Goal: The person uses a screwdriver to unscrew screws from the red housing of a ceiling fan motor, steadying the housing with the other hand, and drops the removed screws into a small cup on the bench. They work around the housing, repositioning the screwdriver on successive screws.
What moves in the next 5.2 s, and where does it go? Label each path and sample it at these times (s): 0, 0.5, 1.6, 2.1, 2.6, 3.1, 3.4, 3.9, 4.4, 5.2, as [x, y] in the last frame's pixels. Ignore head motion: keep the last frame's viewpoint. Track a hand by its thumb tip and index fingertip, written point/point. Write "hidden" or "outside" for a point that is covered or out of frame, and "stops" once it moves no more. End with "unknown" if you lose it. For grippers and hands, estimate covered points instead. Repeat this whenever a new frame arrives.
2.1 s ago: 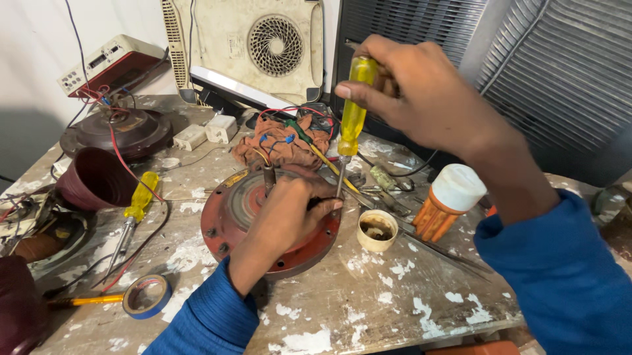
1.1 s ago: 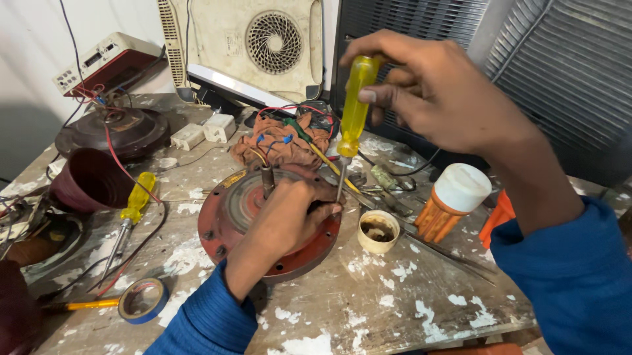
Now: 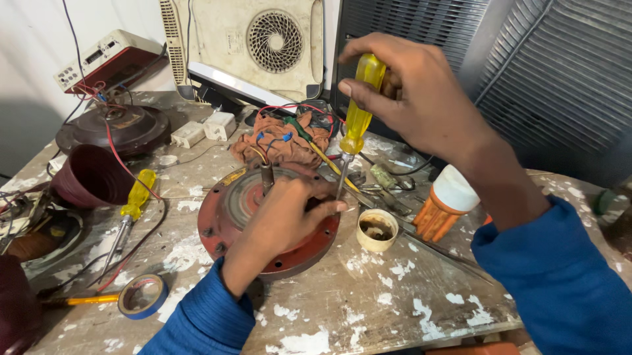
right hand: [339, 90]/[342, 54] [346, 86]/[354, 62] [360, 79]/[361, 39] [358, 87]/[370, 55] [355, 83]/[357, 57] [364, 76]/[338, 46] [346, 88]/[352, 55] [335, 84]/[365, 74] [346, 85]/[372, 70] [346, 98]/[335, 61]

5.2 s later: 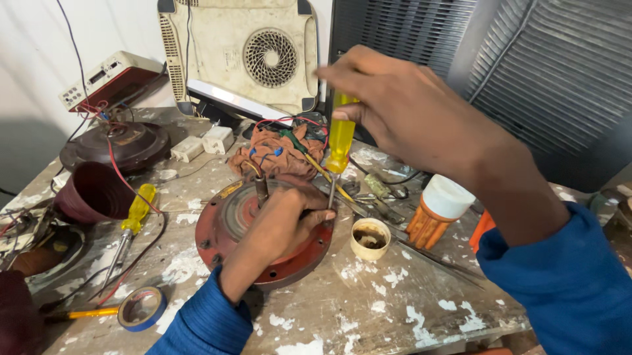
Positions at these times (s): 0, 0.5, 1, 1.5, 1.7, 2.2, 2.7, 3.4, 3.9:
yellow-handled screwdriver: [339, 148] [349, 155] [344, 153] [357, 152] [355, 148] [340, 150] [334, 153] [334, 150] [324, 147]
left hand: [333, 217]/[331, 210] [334, 219]/[332, 213] [337, 205]/[333, 203] [337, 206]/[333, 205] [336, 211]/[335, 202] stops
right hand: [336, 113]/[324, 78] [363, 115]/[341, 98] [362, 104]/[337, 104] [347, 92]/[358, 88] [344, 98]/[357, 90] [330, 113]/[332, 99] [326, 127]/[323, 103] [338, 116]/[326, 102] [350, 113]/[351, 104]

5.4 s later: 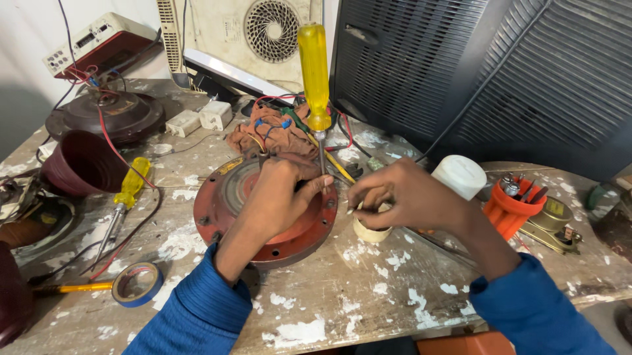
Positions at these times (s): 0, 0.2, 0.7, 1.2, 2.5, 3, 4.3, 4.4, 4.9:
right hand: [362, 221]/[350, 202] [354, 224]/[345, 207] [339, 230]/[326, 218] [344, 231]/[331, 225] [325, 228]/[325, 208] [325, 225]/[328, 208] [325, 225]/[329, 212] [317, 226]/[331, 213] [330, 225]/[326, 212]

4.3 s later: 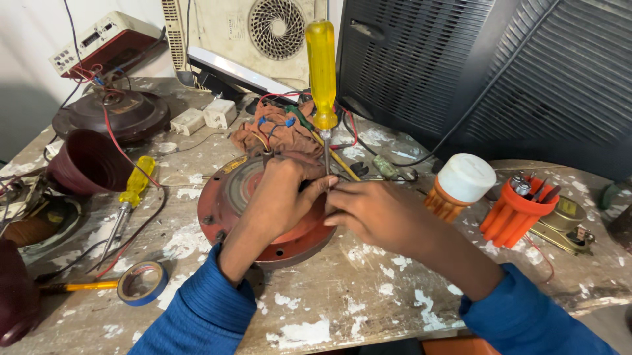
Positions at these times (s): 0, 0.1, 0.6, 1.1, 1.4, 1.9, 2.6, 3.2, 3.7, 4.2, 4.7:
yellow-handled screwdriver: [325, 108] [325, 110] [325, 110] [325, 111] [324, 112] [326, 111] [325, 111] [339, 116] [349, 126] [353, 130] [352, 131]
left hand: [334, 179]/[325, 182] [331, 179]/[321, 185] [332, 181]/[325, 181] [333, 182]/[320, 187] [331, 182]/[323, 184] [333, 182]/[326, 183] [333, 182]/[325, 183] [340, 191]/[330, 193] [342, 203]/[334, 196] [341, 208]/[332, 201] [340, 210]/[334, 202]
right hand: [330, 224]/[334, 211] [321, 224]/[336, 212] [335, 224]/[331, 210] [335, 225]/[331, 206] [342, 221]/[335, 214] [329, 223]/[339, 216] [326, 225]/[335, 218] [345, 143]/[372, 50] [336, 123]/[360, 30] [345, 126]/[367, 38] [342, 129]/[364, 39]

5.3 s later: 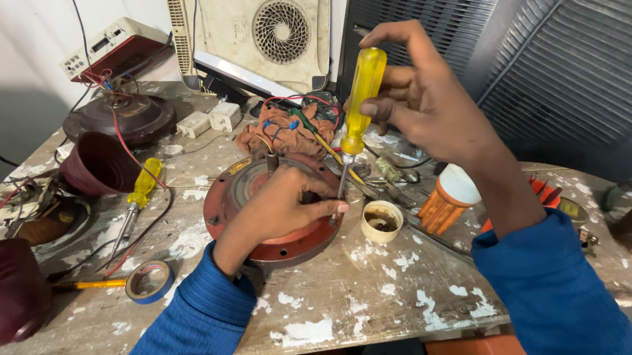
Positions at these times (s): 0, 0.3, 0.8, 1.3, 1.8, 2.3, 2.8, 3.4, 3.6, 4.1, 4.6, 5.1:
yellow-handled screwdriver: [354, 134] [352, 136] [346, 137] [340, 137] [339, 136] [339, 144] [340, 146] [340, 142] [338, 140] [337, 141] [326, 145] [323, 147]
left hand: [344, 212]/[337, 200] [341, 205]/[335, 198] [338, 198]/[333, 189] [332, 194]/[333, 183] [331, 196]/[333, 188] [336, 202]/[334, 190] [335, 199]/[339, 191] [337, 198]/[340, 189] [334, 195]/[332, 183] [332, 196]/[334, 189] [327, 199]/[330, 190] [325, 199]/[328, 191]
right hand: [362, 106]/[370, 46] [340, 115]/[362, 42] [345, 111]/[336, 56] [344, 98]/[328, 52] [333, 95]/[322, 44] [334, 111]/[343, 60] [342, 107]/[315, 78] [342, 95]/[328, 59] [337, 84]/[323, 48] [334, 116]/[309, 74] [313, 118]/[295, 73] [342, 120]/[330, 95]

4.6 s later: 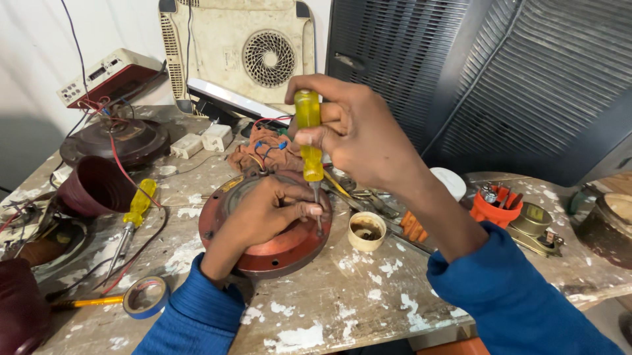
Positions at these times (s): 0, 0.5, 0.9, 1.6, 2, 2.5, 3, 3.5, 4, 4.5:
yellow-handled screwdriver: [312, 162] [311, 164] [315, 158] [310, 159] [307, 155] [295, 154] [298, 153] [293, 153] [295, 154] [306, 144]
small metal screw: hidden hidden hidden hidden [355, 199] [333, 190] [326, 195] [320, 192] [325, 199] [327, 212]
left hand: [316, 213]/[319, 204] [314, 213]/[317, 205] [312, 210]/[317, 204] [313, 209]/[316, 207] [314, 207]/[320, 206] [317, 208]/[320, 201] [320, 207]/[320, 203] [317, 203]/[315, 206] [318, 206]/[317, 201] [310, 195]/[316, 198]
right hand: [300, 137]/[282, 97] [326, 139]/[315, 116] [371, 237]/[363, 226] [367, 235]/[358, 227] [361, 205]/[352, 189] [340, 197]/[334, 177] [333, 201]/[326, 185] [331, 204]/[323, 186] [331, 208]/[328, 190] [336, 211]/[325, 203]

